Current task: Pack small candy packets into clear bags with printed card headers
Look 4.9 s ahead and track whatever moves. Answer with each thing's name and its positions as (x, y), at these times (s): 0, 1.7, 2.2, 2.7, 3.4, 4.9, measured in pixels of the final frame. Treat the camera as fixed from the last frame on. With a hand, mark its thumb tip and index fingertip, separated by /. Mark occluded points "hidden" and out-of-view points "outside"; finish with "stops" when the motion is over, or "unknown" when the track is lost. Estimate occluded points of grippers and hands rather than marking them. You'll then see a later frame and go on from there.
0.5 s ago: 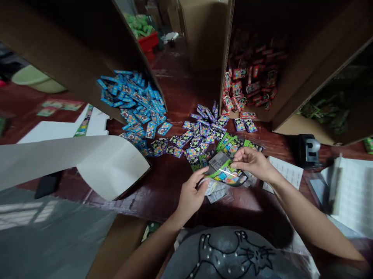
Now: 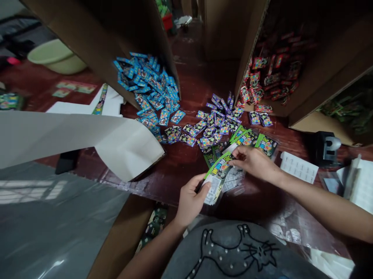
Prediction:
clear bag with green and black printed card: (219, 174) hidden hidden (216, 167) stops
blue candy packet: hidden hidden hidden hidden (242, 146) (254, 198)

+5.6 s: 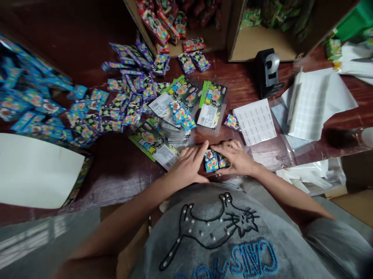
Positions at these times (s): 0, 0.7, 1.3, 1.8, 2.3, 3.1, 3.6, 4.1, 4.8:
clear bag with green and black printed card: (154, 145) (183, 154) (190, 149) (199, 150) (205, 145) stops
blue candy packet: (211, 160) (213, 154) (214, 149) (221, 150) hidden hidden hidden hidden hidden
purple candy packet: (223, 160) (223, 157) (223, 150) hidden hidden hidden hidden hidden hidden
red candy packet: hidden hidden hidden hidden hidden (202, 48) (231, 146) (230, 147) (228, 150)
green candy packet: hidden hidden hidden hidden hidden hidden (253, 11) (252, 14) (243, 153)
left hand: (204, 178)/(206, 143) (188, 165)/(190, 141) (192, 162)/(197, 140) (199, 163)/(201, 140) (202, 112)/(205, 96) (199, 28)/(197, 29) (225, 147)/(233, 142) (219, 152)/(232, 142) (227, 162)/(229, 134)
right hand: (216, 173)/(211, 147) (213, 167)/(208, 143) (217, 168)/(214, 135) (220, 163)/(216, 143) (250, 90)/(268, 44) (244, 24)/(247, 14) (259, 22)/(263, 9) (240, 45)/(242, 35) (237, 165)/(241, 136)

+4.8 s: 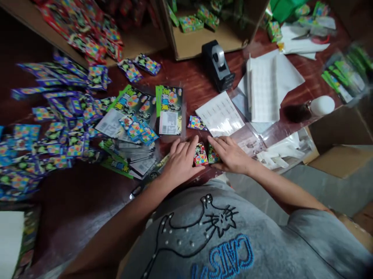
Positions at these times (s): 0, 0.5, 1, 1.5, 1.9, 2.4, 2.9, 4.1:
clear bag with green and black printed card: (153, 174) (153, 174) (153, 174) (165, 179) (164, 180) (165, 176) (165, 176) (179, 158)
red candy packet: (200, 154) (207, 161) (209, 163) (193, 160) (189, 168) (187, 167) (188, 166) hidden
green candy packet: (214, 153) (226, 159) (222, 163) (206, 160) (201, 164) (199, 164) (198, 165) (176, 132)
left hand: (203, 166)/(197, 138) (209, 171)/(208, 146) (212, 176)/(209, 144) (173, 186)/(164, 165) (170, 190)/(167, 167) (171, 184)/(167, 163) (171, 185)/(168, 163) (178, 154)/(158, 134)
right hand: (213, 166)/(207, 138) (227, 174)/(225, 155) (215, 176)/(212, 147) (199, 171)/(192, 150) (198, 178)/(184, 160) (195, 176)/(182, 157) (193, 179)/(178, 157) (185, 144)/(179, 130)

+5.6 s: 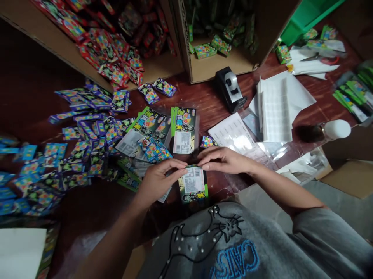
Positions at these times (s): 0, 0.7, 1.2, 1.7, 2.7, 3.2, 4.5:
clear bag with green and black printed card: (194, 184) (193, 188) (193, 188) (193, 188) (193, 188) (195, 185) (149, 189)
white sticker sheet: (231, 135) (234, 137) (230, 154) (231, 162) (231, 164) (226, 174) (226, 174)
left hand: (186, 170)/(184, 169) (228, 133)/(219, 106) (220, 134)/(215, 142) (218, 143)/(215, 144) (221, 151)/(218, 151) (185, 167)/(186, 164) (114, 229)/(95, 216)
right hand: (203, 170)/(199, 169) (242, 134)/(241, 129) (249, 139)/(247, 140) (249, 143)/(245, 148) (249, 151)/(245, 150) (231, 154)/(230, 149) (173, 193)/(182, 155)

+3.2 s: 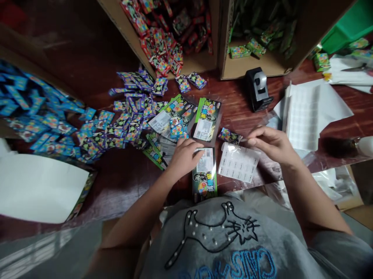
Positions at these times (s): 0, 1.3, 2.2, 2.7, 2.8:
clear bag with green and black printed card: (205, 172) (167, 161) (182, 189) stops
left hand: (201, 151)/(202, 149) (139, 181)/(127, 168) (159, 177)/(161, 170) (160, 178)/(163, 176) (164, 185)/(165, 178)
right hand: (249, 141)/(248, 138) (191, 162)/(205, 132) (177, 176)/(181, 141) (169, 175)/(177, 139) (176, 178)/(176, 143)

